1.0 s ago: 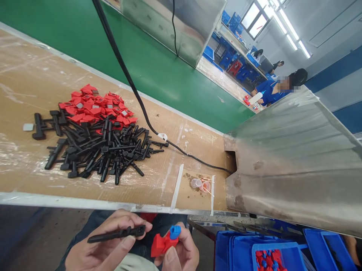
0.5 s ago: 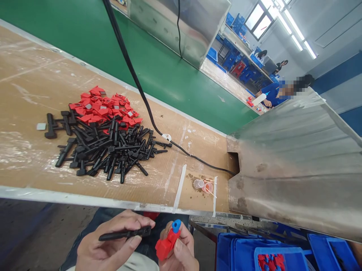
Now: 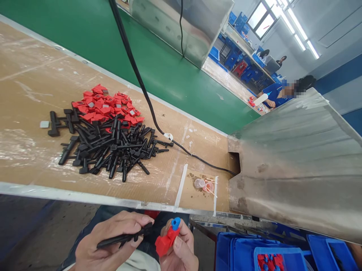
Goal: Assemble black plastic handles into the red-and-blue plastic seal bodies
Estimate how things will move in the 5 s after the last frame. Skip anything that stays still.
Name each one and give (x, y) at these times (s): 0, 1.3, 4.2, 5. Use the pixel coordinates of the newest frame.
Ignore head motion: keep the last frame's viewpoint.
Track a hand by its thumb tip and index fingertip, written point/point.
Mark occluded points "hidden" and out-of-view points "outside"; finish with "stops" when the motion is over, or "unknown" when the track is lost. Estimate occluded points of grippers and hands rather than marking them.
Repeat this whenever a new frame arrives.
black plastic handle: hidden (132, 250) (168, 201) (171, 200)
red-and-blue plastic seal body: (168, 237) (173, 252) (185, 216) (183, 219)
right hand: (177, 239)/(170, 231) (183, 249)/(169, 253) (192, 222)/(176, 217) (190, 223)/(175, 220)

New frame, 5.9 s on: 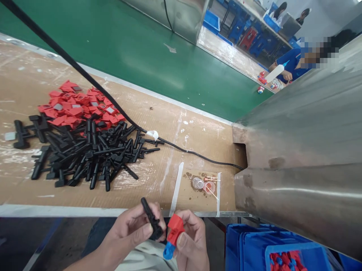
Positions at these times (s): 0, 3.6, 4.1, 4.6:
black plastic handle: (152, 219) hidden (131, 259) (133, 258)
red-and-blue plastic seal body: (173, 235) (178, 261) (169, 252) (168, 251)
right hand: (177, 241)/(167, 226) outside/(179, 250) (174, 265)/(171, 240) (170, 266)/(170, 240)

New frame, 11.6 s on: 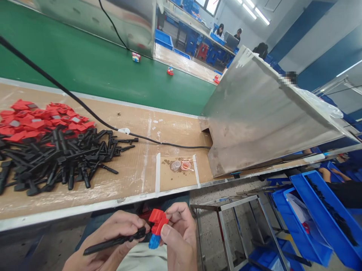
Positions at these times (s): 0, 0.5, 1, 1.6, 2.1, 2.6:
black plastic handle: (115, 242) (115, 239) (109, 237) (106, 229) (99, 192) (106, 185)
red-and-blue plastic seal body: (157, 227) (159, 227) (163, 224) (162, 220) (152, 189) (143, 180)
left hand: (135, 235)/(135, 232) (133, 232)/(132, 233) (130, 228)/(129, 229) (128, 226)/(128, 226) (112, 190)/(119, 187) (116, 180)/(124, 180)
right hand: (162, 230)/(164, 218) (166, 235)/(161, 223) (159, 243)/(160, 223) (169, 218)/(160, 217) (148, 190)/(149, 193) (145, 173)/(142, 182)

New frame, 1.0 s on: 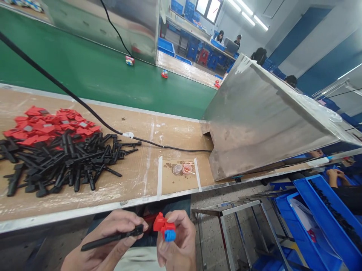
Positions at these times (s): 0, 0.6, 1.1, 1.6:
black plastic handle: (113, 238) (110, 230) (104, 194) (110, 188)
red-and-blue plastic seal body: (165, 227) (164, 223) (154, 192) (146, 183)
left hand: (133, 230)/(132, 231) (131, 227)/(131, 228) (116, 192)/(122, 190) (120, 183)/(128, 183)
right hand: (160, 246)/(162, 226) (170, 221)/(162, 220) (150, 192)/(151, 196) (147, 176)/(144, 185)

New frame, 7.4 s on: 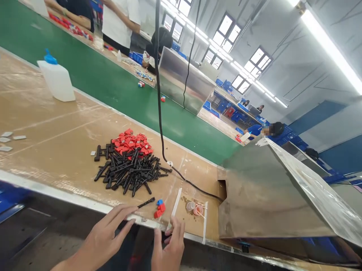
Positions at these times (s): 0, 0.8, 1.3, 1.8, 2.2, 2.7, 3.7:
black plastic handle: (143, 205) (146, 198) (142, 205) (138, 213) (137, 223) (137, 222) (124, 223)
red-and-blue plastic seal body: (159, 209) (159, 209) (164, 208) (163, 207) (163, 222) (161, 225) (159, 220)
left hand: (131, 217)/(138, 211) (145, 196)/(148, 199) unknown
right hand: (162, 229)/(167, 220) (152, 217)/(163, 204) (159, 212)/(157, 208) (163, 211)/(156, 209) (150, 227)/(149, 223) (149, 223)/(144, 226) (164, 215)/(153, 221)

